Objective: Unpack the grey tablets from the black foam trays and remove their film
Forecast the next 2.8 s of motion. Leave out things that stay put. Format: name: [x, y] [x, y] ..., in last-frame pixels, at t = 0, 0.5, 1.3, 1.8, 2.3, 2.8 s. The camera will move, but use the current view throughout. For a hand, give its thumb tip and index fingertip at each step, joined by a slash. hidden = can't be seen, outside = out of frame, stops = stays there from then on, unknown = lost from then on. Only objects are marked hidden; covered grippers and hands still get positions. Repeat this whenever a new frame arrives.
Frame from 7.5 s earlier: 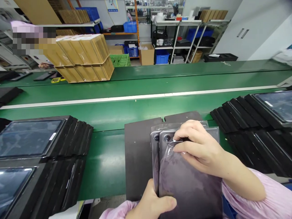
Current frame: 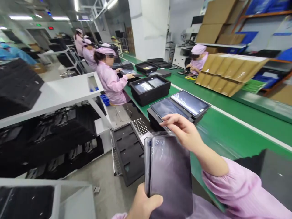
grey tablet: [171, 176] [185, 178] [185, 177] [183, 176] [183, 175] [181, 178]
grey tablet: [162, 175] [174, 174] [174, 174] [174, 174] [174, 175] [172, 177]
left hand: [163, 199]/[167, 192] [175, 200]/[174, 195] [178, 197]/[176, 194] [177, 196]/[176, 193] [177, 196]/[176, 194] [177, 198]/[177, 195]
right hand: [169, 126]/[169, 128] [181, 128]/[181, 132] [171, 136]/[171, 143] [167, 136]/[165, 141] [165, 138]/[163, 136] [162, 136]/[165, 137]

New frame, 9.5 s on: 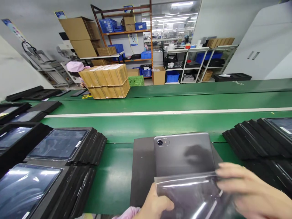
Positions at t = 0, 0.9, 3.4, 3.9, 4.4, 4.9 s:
grey tablet: [186, 176] [189, 201] hidden [186, 203] [186, 195] [192, 198]
clear protective film: [192, 196] outside outside outside [205, 214] [216, 216]
left hand: [170, 209]/[175, 190] outside/[174, 208] unknown

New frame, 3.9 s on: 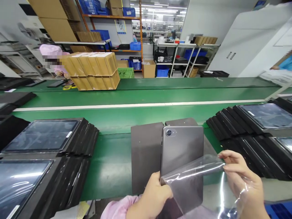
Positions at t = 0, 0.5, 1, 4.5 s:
grey tablet: [182, 167] [182, 162] [186, 163] [169, 100]
black foam tray: [167, 155] [167, 155] [167, 155] [161, 102]
clear protective film: [205, 186] [196, 173] [205, 171] hidden
left hand: [171, 194]/[172, 188] [169, 190]/[169, 183] [178, 190]/[180, 187] unknown
right hand: [224, 168]/[223, 171] [213, 161]/[224, 148] [214, 170]/[245, 159] [176, 101]/[176, 102]

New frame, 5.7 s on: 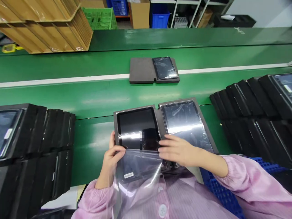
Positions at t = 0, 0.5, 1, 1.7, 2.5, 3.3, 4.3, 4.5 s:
clear screen film with white label: [137, 176] [135, 123] [138, 125] [139, 115] [140, 135] [140, 135] [140, 135] [139, 140]
clear screen film with white label: [187, 128] [187, 128] [187, 128] [187, 128] [187, 128] [195, 151] [186, 130] [186, 131]
left hand: [124, 149]/[123, 150] [124, 127]/[121, 114] [125, 126]/[121, 114] [120, 164]/[121, 155] [115, 149]/[114, 141] [177, 144]/[174, 148] [167, 140]/[173, 145] [172, 156]/[178, 155]
right hand: [168, 156]/[158, 157] [143, 121]/[145, 123] [152, 131]/[151, 132] [152, 119]/[154, 121] [173, 138]/[166, 137] [228, 143]/[219, 146] [212, 111]/[205, 120] [193, 124]/[198, 123]

